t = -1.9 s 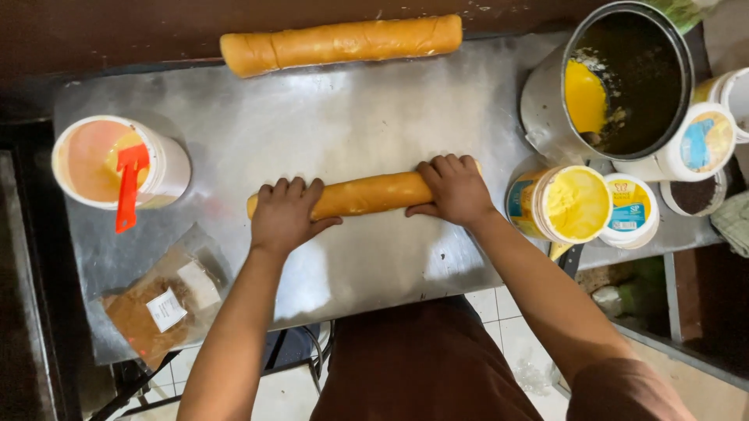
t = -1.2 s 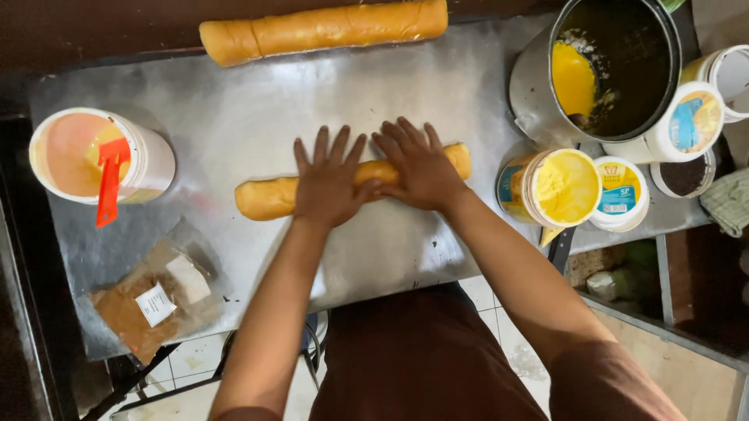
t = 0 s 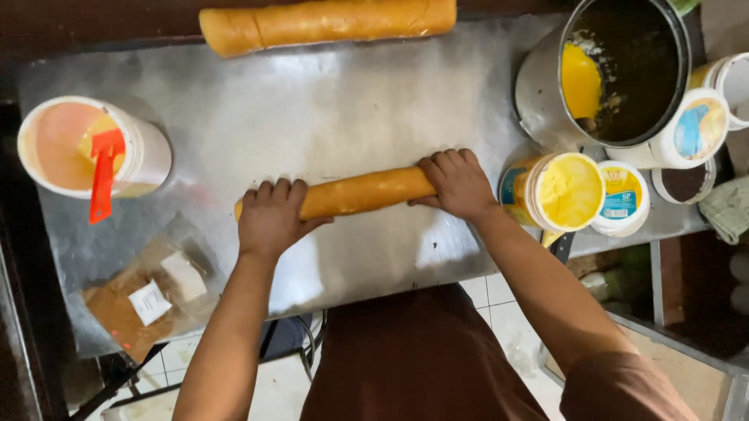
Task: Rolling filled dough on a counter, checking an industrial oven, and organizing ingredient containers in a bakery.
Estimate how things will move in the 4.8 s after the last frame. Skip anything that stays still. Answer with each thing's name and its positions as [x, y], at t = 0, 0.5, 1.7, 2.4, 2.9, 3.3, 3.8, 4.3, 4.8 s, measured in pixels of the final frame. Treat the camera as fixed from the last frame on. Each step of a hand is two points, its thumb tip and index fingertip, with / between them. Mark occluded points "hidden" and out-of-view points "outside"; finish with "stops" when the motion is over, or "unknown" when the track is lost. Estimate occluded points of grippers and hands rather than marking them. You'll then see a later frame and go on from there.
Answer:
filled dough roll: [357, 194] [355, 191] [359, 188] [351, 176] [340, 50] [338, 47] [337, 50] stops
left hand: [327, 219]/[297, 185] [349, 221]/[323, 162] [323, 229]/[298, 180] [296, 204]/[302, 160] [279, 74]/[281, 32] [287, 49]/[293, 23] [302, 75]/[303, 29] [253, 135]/[247, 125] [281, 230]/[278, 225]
right hand: [409, 203]/[421, 163] [383, 217]/[386, 154] [404, 213]/[406, 154] [426, 182]/[402, 149] [409, 46]/[391, 22] [394, 45]/[376, 27] [382, 64]/[362, 30] [402, 117]/[389, 96] [409, 255]/[401, 245]

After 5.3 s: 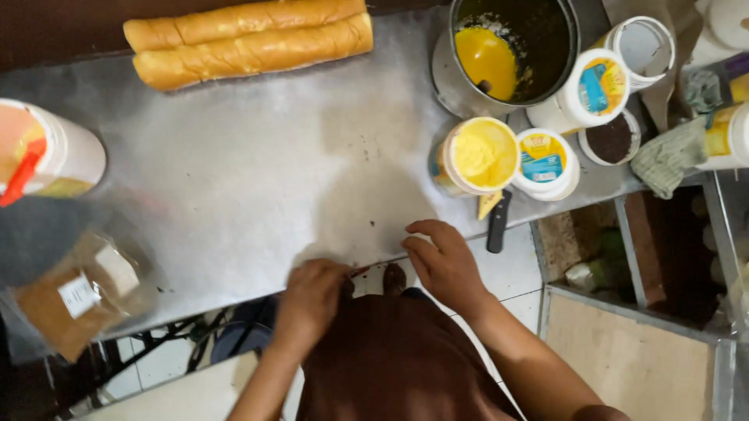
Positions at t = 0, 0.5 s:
left hand: [337, 283]/[350, 270] [442, 334]/[441, 317]
right hand: [409, 248]/[406, 243] [487, 383]/[476, 342]

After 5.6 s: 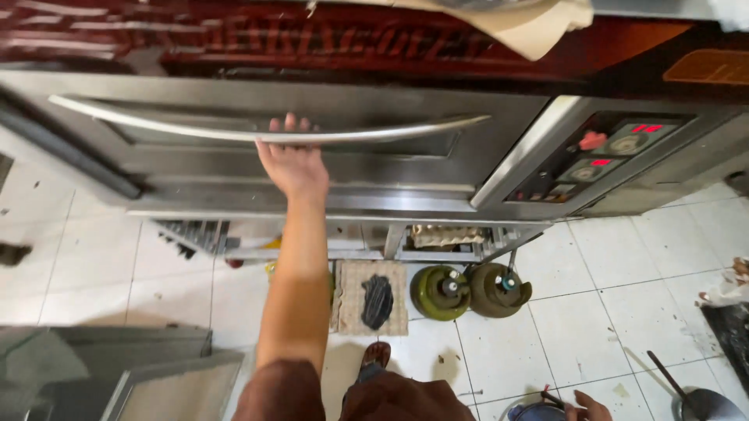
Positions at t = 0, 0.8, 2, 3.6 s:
steel oven door with curved handle: [287, 143] [313, 208] [376, 149] hidden
left hand: [257, 141]/[276, 124] [262, 252]/[285, 248] [269, 137]/[284, 124] [584, 301]/[577, 286]
right hand: [568, 404]/[576, 390] outside outside outside

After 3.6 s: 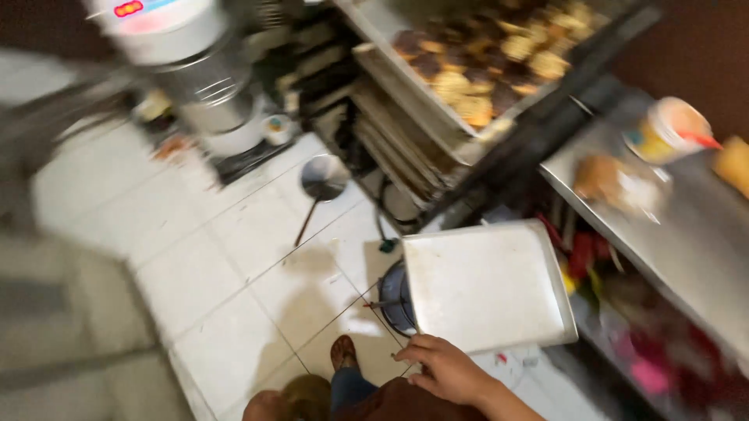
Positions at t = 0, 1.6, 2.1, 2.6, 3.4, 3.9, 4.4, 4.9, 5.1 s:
right hand: [411, 378]/[396, 360] outside outside outside outside outside outside outside outside

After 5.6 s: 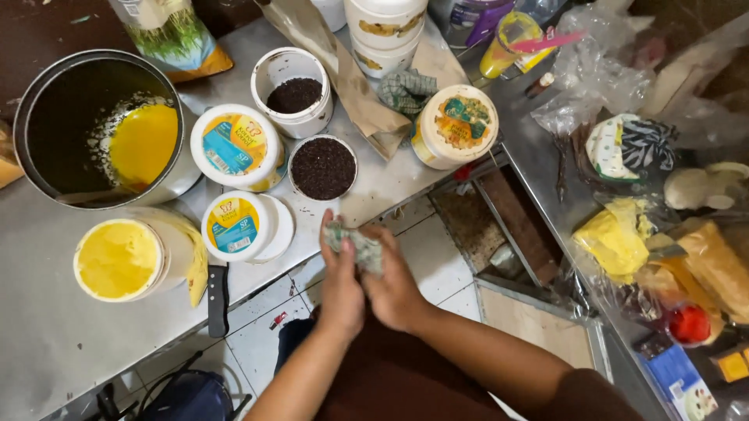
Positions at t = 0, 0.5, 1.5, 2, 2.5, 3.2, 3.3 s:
grey-green wiping cloth: [355, 247] [368, 281] [402, 134] [386, 127] hidden hidden hidden
left hand: [340, 238]/[334, 211] [345, 242]/[351, 250] [319, 316]/[320, 289] [271, 376]/[278, 374] outside outside outside
right hand: [352, 291]/[338, 255] [353, 233]/[348, 230] [382, 173]/[373, 161] [348, 180]/[359, 161] [179, 325]/[150, 337] outside outside

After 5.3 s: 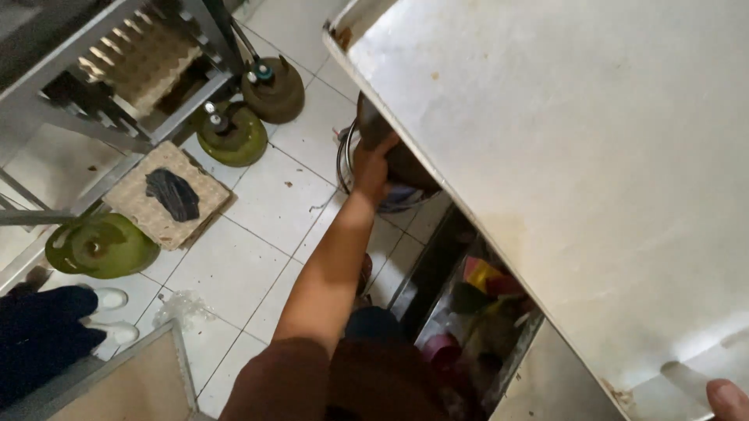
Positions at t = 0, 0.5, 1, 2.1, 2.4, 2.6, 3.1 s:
empty rectangular baking tray: hidden hidden [484, 206] [457, 115] [460, 116] [460, 110] [448, 107]
metal stool with round brown seat: [392, 152] [373, 166] [230, 247] [362, 167] [379, 136] [378, 137] hidden
left hand: [405, 128]/[387, 126] [341, 190]/[329, 186] [172, 304]/[166, 293] [391, 127]/[384, 116] [427, 109]/[421, 102] [432, 114]/[428, 108] [341, 107]/[341, 109]

